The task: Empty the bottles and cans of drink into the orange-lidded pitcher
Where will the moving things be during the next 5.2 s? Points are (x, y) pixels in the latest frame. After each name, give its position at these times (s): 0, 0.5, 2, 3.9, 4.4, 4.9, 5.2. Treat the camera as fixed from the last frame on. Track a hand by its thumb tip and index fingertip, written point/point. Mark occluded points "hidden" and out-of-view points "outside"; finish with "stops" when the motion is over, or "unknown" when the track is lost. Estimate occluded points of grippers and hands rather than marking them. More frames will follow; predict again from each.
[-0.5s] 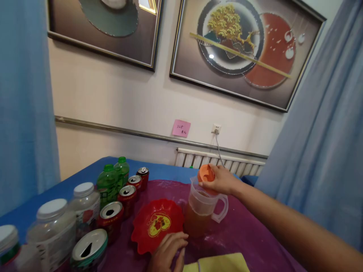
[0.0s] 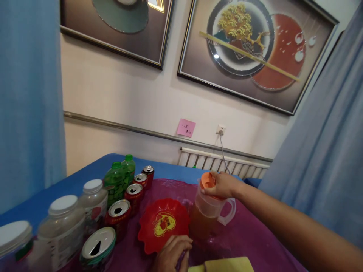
orange pitcher lid: (208, 181) (209, 186) (231, 180) stops
clear plastic pitcher: (206, 212) (206, 212) (225, 199) (228, 200) stops
right hand: (201, 192)/(210, 179) (203, 189)/(209, 180) (246, 181)/(244, 187) (280, 199)/(245, 204) unknown

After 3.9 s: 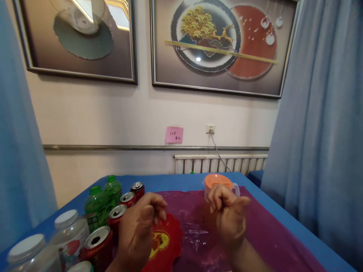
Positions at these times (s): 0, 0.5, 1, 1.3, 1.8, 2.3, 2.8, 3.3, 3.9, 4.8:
green drink can: (81, 268) (81, 268) (81, 268) (81, 268) (81, 268) (81, 268) outside outside (183, 225) (161, 221)
left hand: (150, 205)/(164, 211) (140, 177)/(150, 201) (151, 179)/(156, 205) (156, 180)/(159, 205) (185, 199)/(184, 213) (153, 231)/(151, 216) outside/(81, 267) outside/(103, 256) (175, 233)/(177, 210) (165, 224)/(157, 208)

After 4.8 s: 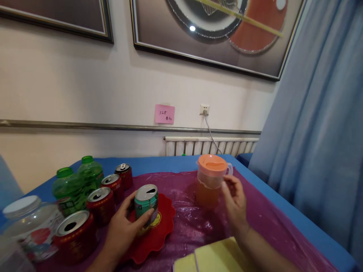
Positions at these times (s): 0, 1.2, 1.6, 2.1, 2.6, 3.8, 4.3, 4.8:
green drink can: (147, 204) (143, 208) (149, 213) (147, 215) (148, 217) (149, 220) stops
orange pitcher lid: (213, 163) (183, 153) (186, 168) (182, 176) (179, 181) (174, 189) stops
clear plastic pitcher: (210, 184) (185, 180) (197, 189) (195, 194) (195, 197) (193, 203) stops
left hand: (152, 207)/(142, 192) (146, 213)/(139, 194) (153, 223)/(148, 200) (151, 227)/(146, 201) (152, 231)/(149, 204) (153, 236)/(152, 209) stops
right hand: (224, 183)/(225, 177) (205, 152)/(207, 167) (206, 156)/(212, 169) (201, 161)/(208, 174) (198, 163)/(207, 176) (191, 169)/(204, 181) stops

